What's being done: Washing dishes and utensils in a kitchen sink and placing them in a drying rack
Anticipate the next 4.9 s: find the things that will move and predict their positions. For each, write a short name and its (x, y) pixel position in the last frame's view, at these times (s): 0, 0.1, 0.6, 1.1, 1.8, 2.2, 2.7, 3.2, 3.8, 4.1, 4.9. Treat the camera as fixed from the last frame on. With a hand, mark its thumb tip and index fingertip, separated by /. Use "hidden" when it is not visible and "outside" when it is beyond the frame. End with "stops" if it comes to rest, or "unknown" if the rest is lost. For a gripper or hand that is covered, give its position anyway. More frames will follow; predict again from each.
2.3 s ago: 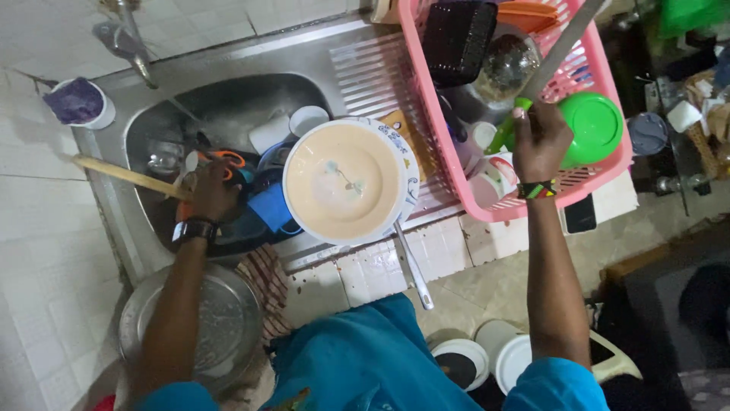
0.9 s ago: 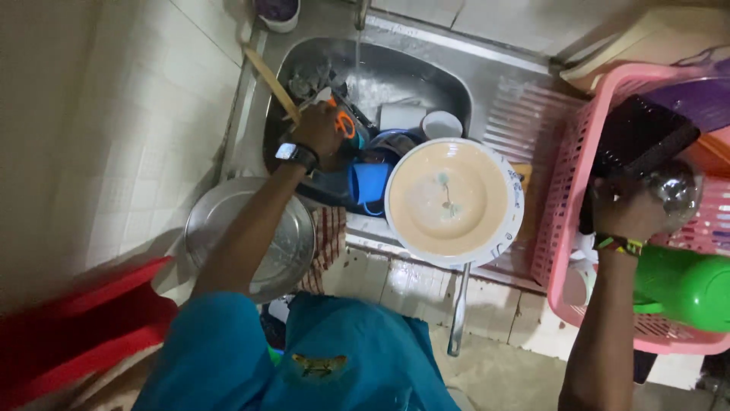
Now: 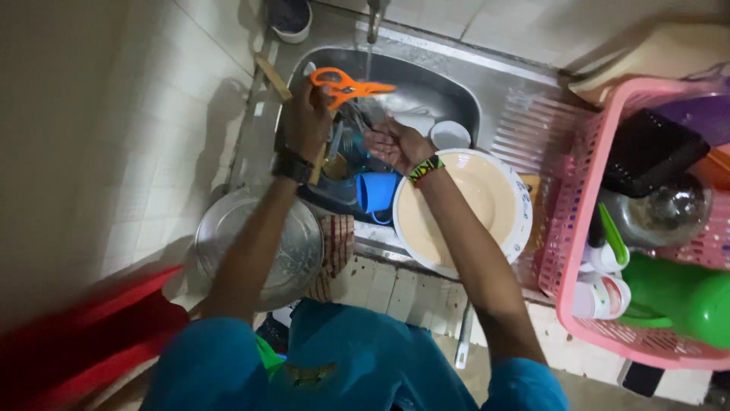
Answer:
orange scissors: (349, 88) (358, 88) (353, 94) (360, 77) (368, 87) (365, 92) (370, 93) (372, 81) (361, 89) (368, 101) (396, 57)
left hand: (332, 87)/(327, 79) (338, 94)/(331, 87) (342, 122)/(333, 113) (363, 107)/(351, 94) (372, 118)/(352, 94) (373, 125)/(354, 101) (368, 122)/(361, 102) (373, 133)/(369, 101) (360, 147)/(365, 129) (363, 157)/(370, 139) (373, 90)/(369, 63)
right hand: (382, 119)/(369, 127) (379, 102)/(368, 114) (362, 80)/(360, 80) (359, 90)/(363, 94) (371, 113)/(371, 101) (370, 114)/(371, 104) (367, 112)/(366, 108) (372, 80)/(356, 74) (361, 88)/(344, 86) (362, 101)/(347, 95) (402, 52)/(388, 48)

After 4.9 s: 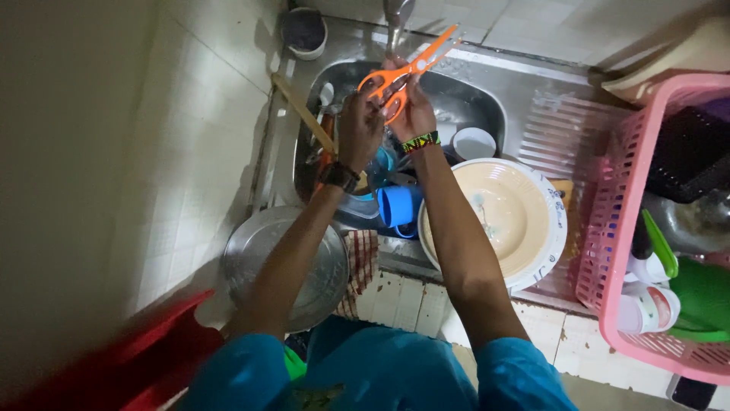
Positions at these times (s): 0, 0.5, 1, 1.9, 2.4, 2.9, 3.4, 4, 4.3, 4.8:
orange scissors: (407, 71) (440, 59) (421, 54) (413, 63) (408, 67) (399, 112) outside (685, 186) (667, 160) (653, 164)
left hand: (385, 106)/(379, 79) (395, 80)/(404, 53) (382, 71)/(389, 49) (344, 101)/(352, 95) (361, 99)/(361, 86) (364, 108)/(369, 109) (373, 162)/(370, 151) (375, 170)/(370, 160) (373, 165)/(364, 156) (394, 161)/(397, 145)
right hand: (413, 65)/(399, 63) (439, 60)/(422, 61) (392, 74)/(399, 65) (402, 73)/(401, 56) (398, 78)/(393, 63) (402, 136)/(406, 116) outside (693, 209)/(706, 188) (650, 171)/(677, 154) (648, 180)/(677, 154)

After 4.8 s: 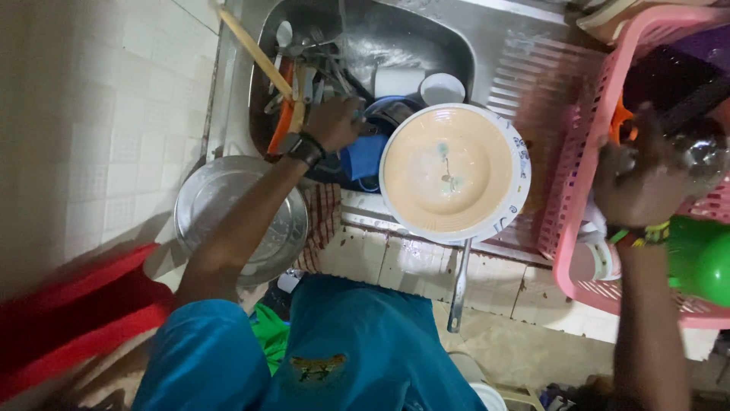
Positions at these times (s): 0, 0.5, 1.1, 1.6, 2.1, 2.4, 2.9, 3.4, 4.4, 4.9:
white mug: (398, 81) (401, 86) (394, 66) (332, 23) (342, 41) (310, 33) (317, 15) (338, 42) (336, 44) (329, 47)
left hand: (357, 120)/(361, 103) (398, 104)/(407, 66) (392, 96)/(395, 53) (346, 57)/(324, 27) (336, 62)/(332, 38) (301, 57)/outside (324, 49)/(305, 0) (294, 41)/(298, 38) (343, 61)/(344, 25) (337, 75)/(341, 35)
right hand: (607, 136)/(637, 107) (500, 185)/(513, 160) (459, 202)/(466, 183) (450, 203)/(454, 185) (427, 192)/(432, 172) (382, 171)/(385, 148) (374, 79)/(362, 54) (354, 16)/(365, 26) (341, 44)/(342, 36) (306, 22)/outside

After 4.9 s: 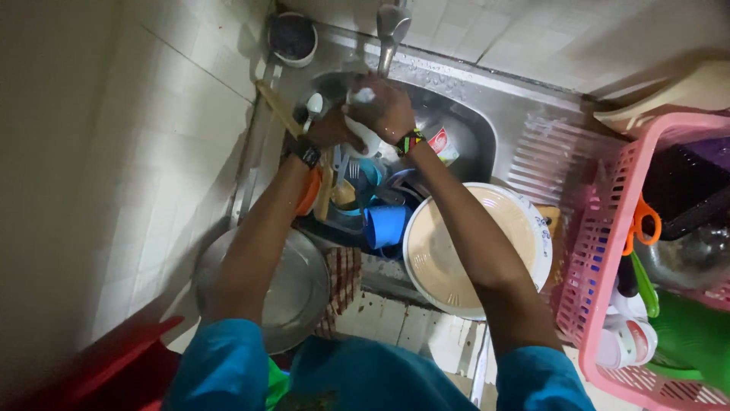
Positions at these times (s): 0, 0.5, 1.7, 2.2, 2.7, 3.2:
white mug: (364, 128) (386, 108) (405, 99) (379, 95) (397, 97) (383, 82)
left hand: (367, 148)/(372, 111) (376, 87)/(373, 94) (392, 86)/(390, 88) (372, 99)/(370, 73) (398, 103)/(379, 56) (391, 83)/(362, 54)
right hand: (345, 106)/(351, 86) (396, 76)/(395, 76) (406, 117)/(404, 120) (385, 85)/(378, 85) (384, 110)/(414, 89) (371, 107)/(413, 55)

